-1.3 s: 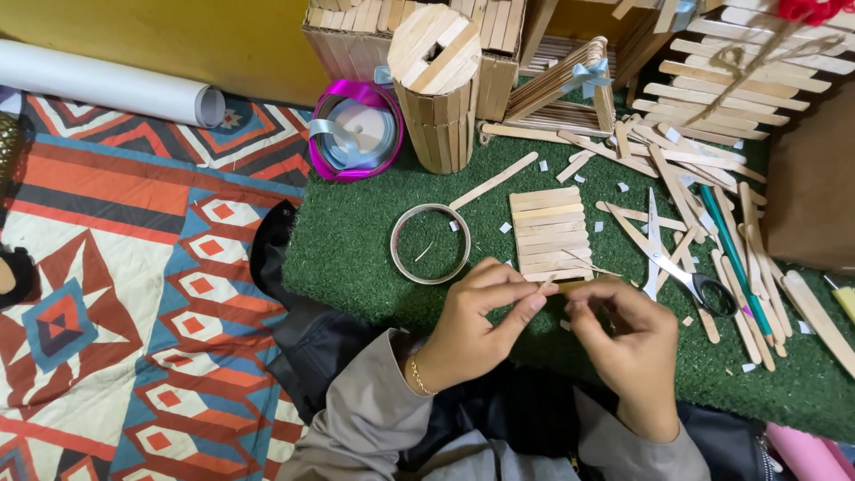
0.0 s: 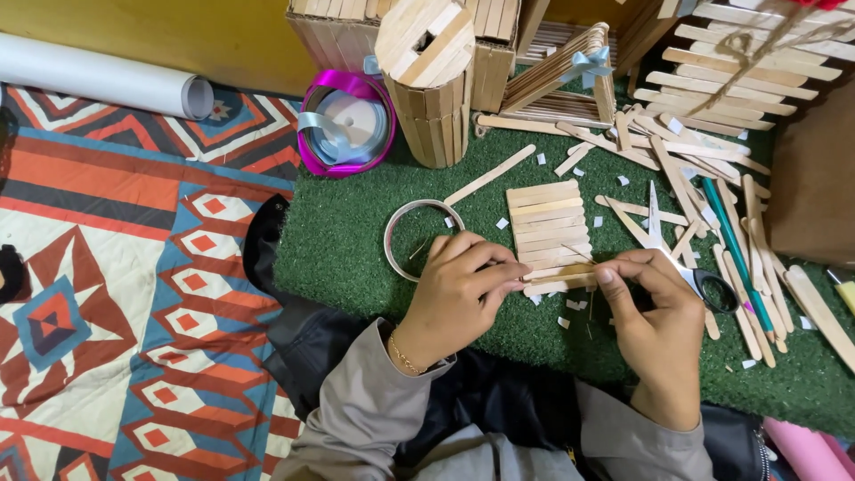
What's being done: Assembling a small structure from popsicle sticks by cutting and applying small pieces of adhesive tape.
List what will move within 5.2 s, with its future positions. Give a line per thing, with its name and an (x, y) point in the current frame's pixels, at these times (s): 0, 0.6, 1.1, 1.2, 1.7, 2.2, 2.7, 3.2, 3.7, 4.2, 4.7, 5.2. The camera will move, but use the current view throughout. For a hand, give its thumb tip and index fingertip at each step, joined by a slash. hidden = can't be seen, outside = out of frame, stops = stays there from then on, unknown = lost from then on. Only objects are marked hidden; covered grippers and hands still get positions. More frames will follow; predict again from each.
right hand: (599, 273)/(599, 271) (585, 270)/(590, 269) (587, 271)/(593, 268) (585, 273)/(591, 270) (588, 272)/(593, 284) (598, 267)/(596, 286) (593, 273)/(591, 289) (567, 279)/(571, 277) (564, 283)/(564, 285) (561, 287)/(561, 285) (576, 296)/(572, 277) (615, 275)/(634, 258)

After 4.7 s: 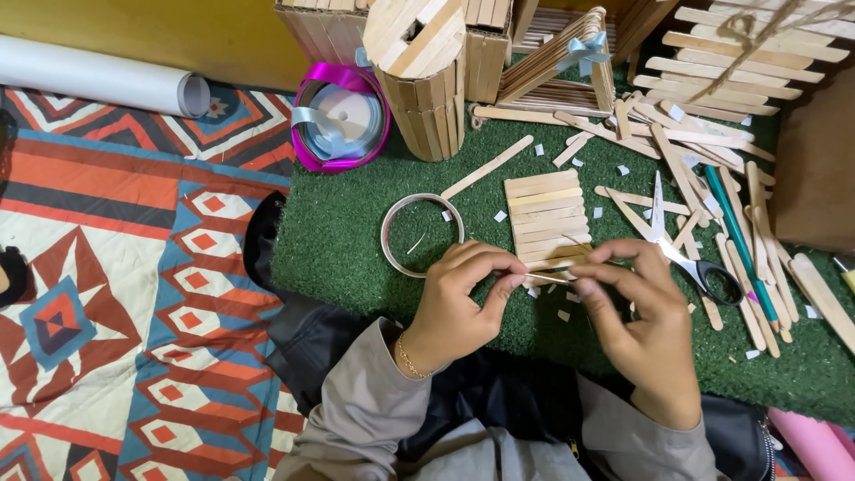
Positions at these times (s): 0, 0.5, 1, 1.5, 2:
left hand: (519, 282)/(518, 273) (514, 280)/(513, 271) (514, 290)/(528, 257) (509, 267)/(518, 249) (509, 280)/(525, 280)
right hand: (577, 287)/(572, 268) (616, 266)/(636, 248) (589, 274)/(594, 270) (595, 278)/(589, 258) (591, 281)/(576, 260)

